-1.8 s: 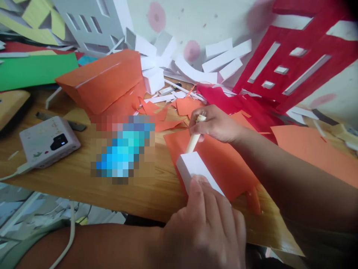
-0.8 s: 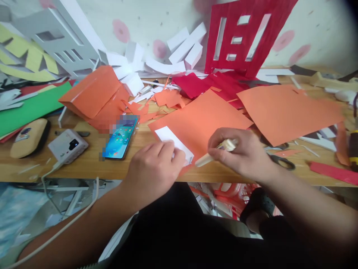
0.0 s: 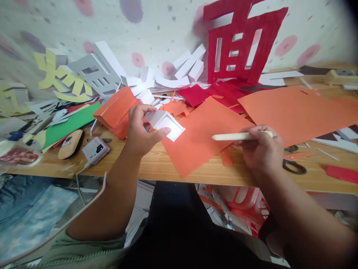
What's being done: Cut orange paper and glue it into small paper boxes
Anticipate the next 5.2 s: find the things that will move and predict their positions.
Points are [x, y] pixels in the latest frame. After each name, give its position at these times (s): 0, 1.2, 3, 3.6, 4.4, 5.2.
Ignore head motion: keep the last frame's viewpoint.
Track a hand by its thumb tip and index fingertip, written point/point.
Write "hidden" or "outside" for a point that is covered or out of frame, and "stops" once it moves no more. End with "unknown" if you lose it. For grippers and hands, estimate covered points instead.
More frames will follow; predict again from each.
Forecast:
small white paper box: [166, 124] [193, 143] [192, 143] [191, 136] [191, 140] [190, 141]
cream-colored pen: [242, 136] [244, 136] [203, 120] [219, 132] [226, 155] [195, 174]
left hand: [165, 128]/[156, 111] [187, 154]/[191, 128] [183, 151]/[192, 148] [180, 147]/[196, 143] [178, 149]/[196, 145] [181, 149]/[195, 145]
right hand: [251, 133]/[253, 134] [251, 131]/[255, 133] [197, 119]/[200, 122] [212, 130]/[215, 133] [221, 152]/[223, 155] [195, 175]/[192, 180]

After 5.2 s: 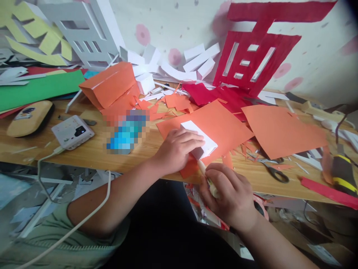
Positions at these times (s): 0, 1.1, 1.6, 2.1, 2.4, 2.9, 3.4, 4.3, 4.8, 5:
small white paper box: [200, 140] hidden [200, 146] [188, 135] [185, 138] [191, 139] [191, 136] [198, 137] [200, 136] [201, 136]
cream-colored pen: [207, 176] hidden [203, 175] [221, 106] [182, 122] [168, 121] [176, 115] [184, 109] [200, 111] [205, 117]
right hand: [207, 177]/[205, 182] [186, 151]/[181, 153] [204, 174]/[202, 175] [203, 99]/[208, 104] [176, 127]/[180, 129] [164, 124]/[172, 122] [170, 111]/[175, 109] [179, 107]/[188, 106] [195, 107]/[204, 107] [201, 114]/[209, 114]

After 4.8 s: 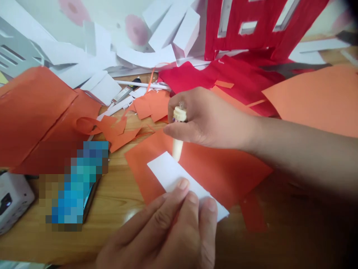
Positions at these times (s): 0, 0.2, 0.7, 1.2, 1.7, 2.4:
small white paper box: [188, 188] [188, 189] [189, 193] [190, 206] [198, 214] [195, 211]
cream-colored pen: [178, 134] [189, 144] [271, 210] outside outside outside
right hand: [168, 126]/[184, 127] [182, 138]/[197, 143] [251, 206]/[270, 217] outside unknown

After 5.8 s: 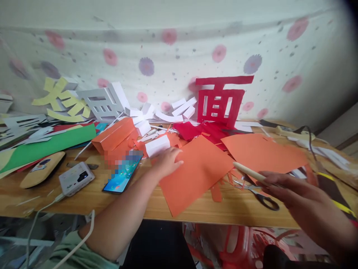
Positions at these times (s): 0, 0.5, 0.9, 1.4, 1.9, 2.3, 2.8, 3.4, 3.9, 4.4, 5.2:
cream-colored pen: [253, 174] [179, 133] stops
orange paper sheet: [193, 170] [192, 171] [194, 175] [196, 136] [221, 158] [219, 157] [236, 161] stops
black-handled scissors: [258, 195] [258, 195] [258, 195] [267, 197] [293, 192] [285, 175] [262, 163] [277, 177] [356, 181] outside outside
left hand: [180, 160]/[181, 151] [180, 164]/[176, 150] [181, 159]/[179, 158] [180, 136]/[175, 135] [207, 156]/[202, 152] [204, 153]/[202, 159] [226, 153]/[219, 154] [245, 168]/[240, 171] [171, 163]/[170, 162] [207, 168]/[199, 160] [288, 186]/[268, 172]
right hand: [261, 179]/[258, 183] [200, 127]/[200, 123] [285, 187]/[275, 186] [271, 201]/[268, 199] [298, 198]/[302, 201] [283, 178]/[282, 161] [262, 167]/[252, 159] [279, 181]/[269, 173] [330, 182]/[318, 163] outside outside/[324, 135]

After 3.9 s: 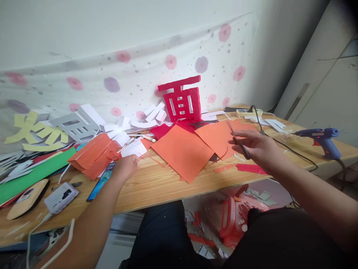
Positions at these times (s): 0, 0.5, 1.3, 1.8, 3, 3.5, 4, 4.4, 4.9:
orange paper sheet: [183, 150] [183, 150] [183, 150] [183, 150] [187, 156] [187, 152] [167, 133] [159, 130] [162, 121]
black-handled scissors: [237, 140] [269, 126] [231, 130] [196, 144] [215, 150] [206, 151] [202, 145] [199, 139] [202, 135]
left hand: [144, 163]/[141, 163] [172, 159]/[168, 155] [208, 155]/[200, 149] [205, 156]/[208, 161] [161, 149]/[158, 147] [166, 145]/[168, 145] [151, 137]/[153, 135] [146, 134]/[146, 131] [152, 136]/[152, 131]
right hand: [232, 145]/[231, 134] [264, 127]/[255, 119] [238, 128]/[217, 115] [198, 147]/[187, 134] [213, 154]/[212, 147] [204, 155]/[203, 148] unknown

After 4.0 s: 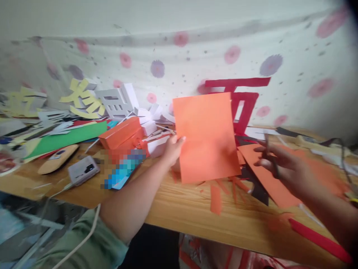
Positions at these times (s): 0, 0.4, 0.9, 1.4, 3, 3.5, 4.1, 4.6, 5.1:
orange paper sheet: [206, 137] [200, 130] [215, 122] [207, 126] [241, 146] [223, 126] [206, 117] [205, 113] [204, 112]
black-handled scissors: [261, 175] [262, 167] [273, 165] [276, 184] hidden hidden [294, 193] [295, 190] [297, 192]
left hand: [189, 138]/[190, 135] [185, 133]/[184, 129] [193, 138]/[192, 131] [200, 149]/[197, 145] [213, 160]/[216, 155] [206, 152]/[207, 145] [206, 149]/[200, 138] stops

